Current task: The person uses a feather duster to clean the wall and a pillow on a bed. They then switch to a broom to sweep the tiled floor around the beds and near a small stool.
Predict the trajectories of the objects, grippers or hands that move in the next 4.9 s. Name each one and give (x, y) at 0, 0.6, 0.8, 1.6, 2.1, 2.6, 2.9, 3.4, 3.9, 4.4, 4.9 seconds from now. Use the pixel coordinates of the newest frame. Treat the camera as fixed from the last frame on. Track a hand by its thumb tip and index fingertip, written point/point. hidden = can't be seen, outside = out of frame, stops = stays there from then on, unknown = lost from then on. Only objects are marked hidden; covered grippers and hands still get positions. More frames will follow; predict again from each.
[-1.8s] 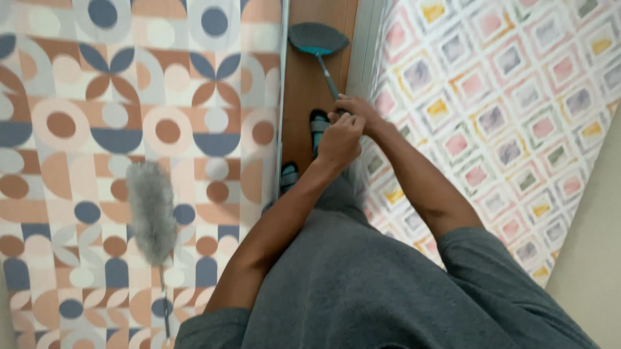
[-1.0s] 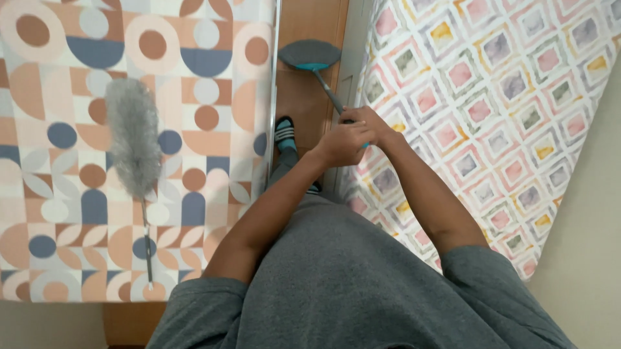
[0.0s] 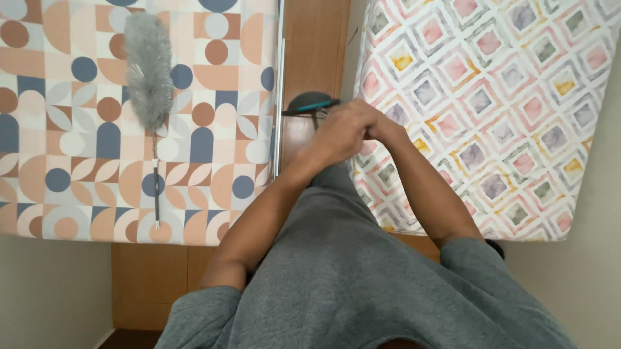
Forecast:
grey and teal broom: (315, 116) outside outside outside outside (324, 18) (318, 70) (330, 138) (319, 211) (313, 281) (316, 248)
left hand: (364, 128)/(373, 128) outside outside outside outside (330, 62)/(332, 47) (320, 111)/(323, 95) (330, 187)/(334, 174) (316, 246)/(320, 233) (304, 286)/(305, 277) (314, 277)/(319, 275)
right hand: (347, 134)/(336, 124) outside outside outside outside (323, 64)/(326, 56) (318, 109)/(316, 102) (326, 176)/(325, 169) (319, 238)/(315, 229) (305, 289)/(299, 275) (314, 250)/(312, 247)

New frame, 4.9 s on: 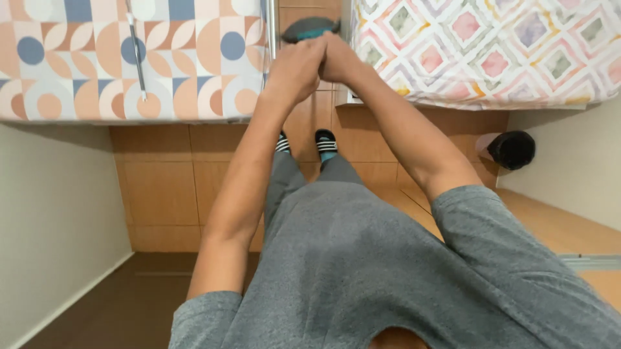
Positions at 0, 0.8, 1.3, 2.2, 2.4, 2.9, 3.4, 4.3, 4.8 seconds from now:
grey and teal broom: (314, 36) outside (279, 151) (337, 238) (385, 203) (416, 160) (504, 143) (525, 160) (461, 175)
left hand: (312, 59)/(318, 54) (230, 23)/outside (268, 182)/(267, 179) (321, 278)/(335, 281) (346, 223)/(359, 227) (379, 184)/(389, 184) (488, 157)/(522, 166) (516, 185)/(532, 172) (448, 212)/(457, 200)
right hand: (314, 61)/(311, 56) (240, 18)/(245, 15) (274, 170)/(279, 169) (332, 235)/(336, 246) (356, 198)/(364, 197) (400, 162)/(391, 168) (490, 145)/(484, 142) (485, 156)/(481, 148) (434, 175)/(424, 180)

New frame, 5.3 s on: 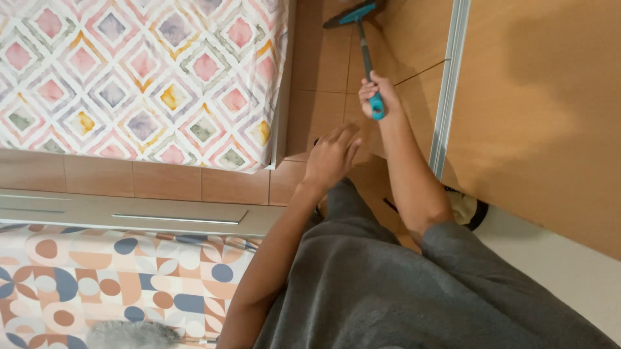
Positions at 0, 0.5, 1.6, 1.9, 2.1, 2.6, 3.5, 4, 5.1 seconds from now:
grey and teal broom: (366, 56) (359, 89) (369, 249) (381, 277) (380, 283) (373, 301) (372, 323) (396, 326) (430, 312)
left hand: (359, 141)/(356, 128) (303, 188)/(302, 182) (388, 320)/(386, 307) outside/(409, 346) outside outside outside outside outside/(431, 346)
right hand: (371, 69)/(367, 80) (365, 107)/(362, 114) (373, 230)/(366, 236) (380, 256)/(373, 262) (367, 260)/(366, 268) (367, 292)/(367, 304) (357, 300)/(358, 307) (375, 298)/(375, 305) (412, 275)/(408, 282)

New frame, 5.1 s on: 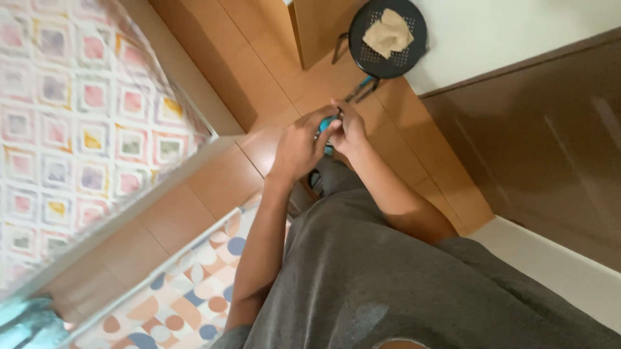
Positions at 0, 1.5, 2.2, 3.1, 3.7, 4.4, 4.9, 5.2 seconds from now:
grey and teal broom: (346, 101) (311, 140) (348, 175) (370, 191) (351, 195) (399, 196) (446, 153) (420, 192)
left hand: (336, 126)/(333, 110) (279, 146)/(279, 143) (284, 209)/(295, 201) (302, 188)/(301, 194) (352, 178)/(354, 182) (381, 168)/(381, 175) (401, 143)/(404, 148) (396, 143)/(396, 148)
right hand: (335, 99)/(336, 107) (301, 129)/(296, 130) (323, 160)/(314, 164) (319, 184)/(323, 179) (320, 181)/(316, 182) (335, 167)/(349, 183) (402, 149)/(402, 145) (362, 173)/(378, 190)

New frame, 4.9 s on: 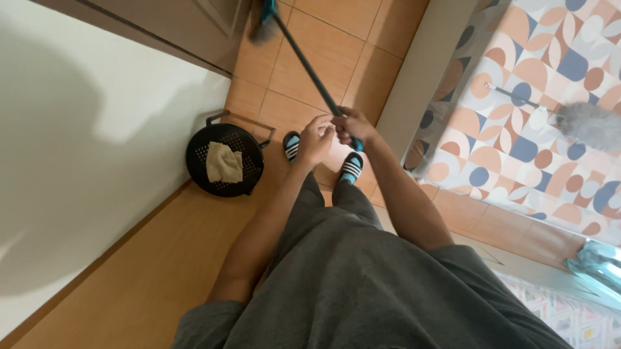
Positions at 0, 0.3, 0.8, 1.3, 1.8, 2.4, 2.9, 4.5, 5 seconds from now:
grey and teal broom: (310, 73) (376, 88) (345, 84) (423, 57) outside outside outside (346, 30) (308, 49)
left hand: (332, 127)/(330, 117) (333, 130)/(334, 123) (357, 130)/(358, 122) (381, 108)/(383, 100) (456, 48)/(453, 44) (473, 8)/(469, 10) (420, 10)/(418, 15) unknown
right hand: (335, 120)/(329, 119) (391, 158)/(402, 136) (375, 126)/(371, 121) (428, 119)/(433, 104) (487, 42)/(473, 48) (492, 31)/(488, 14) outside (376, 41)/(375, 46) (337, 47)/(335, 57)

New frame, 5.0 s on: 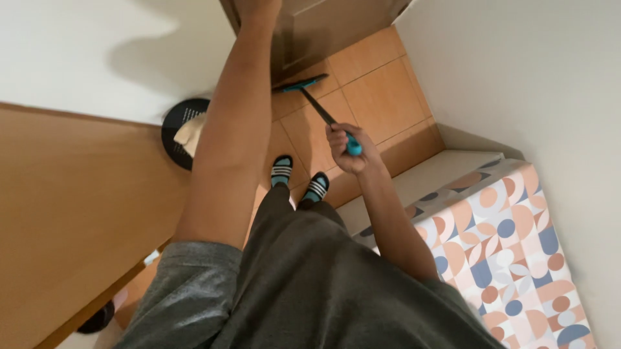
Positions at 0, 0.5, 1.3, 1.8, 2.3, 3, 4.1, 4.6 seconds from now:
grey and teal broom: (321, 111) (328, 130) (365, 185) (351, 202) (288, 197) (274, 182) (318, 140) (331, 116)
brown panelled door with silver knob: hidden hidden (459, 96) (437, 108) stops
right hand: (339, 126)/(334, 130) (341, 124)/(347, 129) (382, 191)/(378, 193) (351, 214)/(352, 217) (297, 199)/(292, 206) (275, 212)/(268, 216) (320, 152)/(321, 160) (322, 152)/(321, 160)

